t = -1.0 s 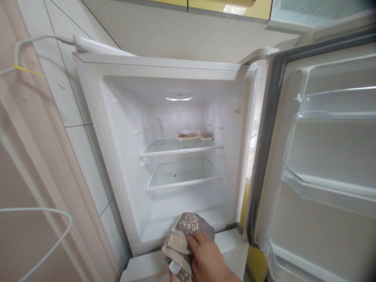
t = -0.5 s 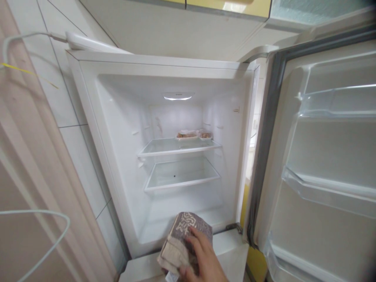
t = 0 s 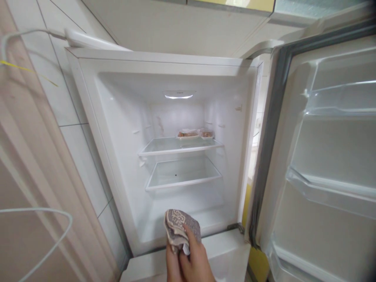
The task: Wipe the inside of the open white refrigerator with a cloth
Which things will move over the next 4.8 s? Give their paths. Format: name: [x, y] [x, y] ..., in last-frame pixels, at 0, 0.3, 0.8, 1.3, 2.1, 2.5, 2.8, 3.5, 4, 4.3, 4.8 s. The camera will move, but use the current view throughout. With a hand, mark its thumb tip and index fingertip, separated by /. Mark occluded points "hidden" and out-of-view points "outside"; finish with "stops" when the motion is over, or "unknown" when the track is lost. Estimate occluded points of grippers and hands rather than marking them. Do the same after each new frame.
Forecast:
gray-brown patterned cloth: [182, 229] [186, 224] [189, 216] [185, 216] [210, 209] [185, 217] [164, 224] [216, 215] [211, 215] [205, 209] [176, 206]
left hand: [175, 236]/[186, 224] [170, 216]/[176, 212] [174, 219]/[174, 206] [167, 242]/[165, 225] [165, 240]/[165, 225] [161, 244]/[159, 228] [154, 248]/[153, 231] [163, 244]/[166, 231] [165, 238]/[167, 223] [166, 238]/[167, 223] [169, 238]/[167, 224]
right hand: [182, 252]/[182, 224] [193, 206]/[187, 205] [202, 199]/[204, 190] [169, 222]/[174, 210] [201, 213]/[206, 201] [170, 232]/[175, 214] [150, 241]/[148, 226] [206, 225]/[210, 211] [198, 228]/[200, 213] [193, 218]/[196, 207] [165, 215]/[164, 207]

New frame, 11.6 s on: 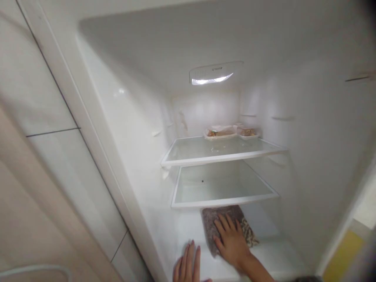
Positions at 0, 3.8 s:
gray-brown patterned cloth: [227, 228] [257, 223]
right hand: [213, 237]/[213, 222] [247, 237]/[245, 219]

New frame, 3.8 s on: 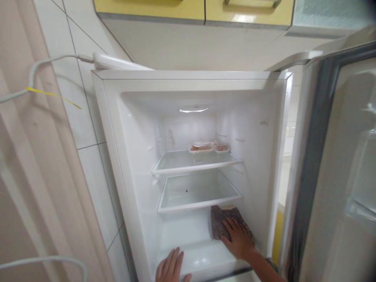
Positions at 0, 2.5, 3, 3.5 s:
gray-brown patterned cloth: [230, 223] hidden [170, 194] hidden
right hand: [222, 236]/[222, 221] [224, 242]/[220, 231] [226, 246]/[221, 234] [225, 239]/[220, 230]

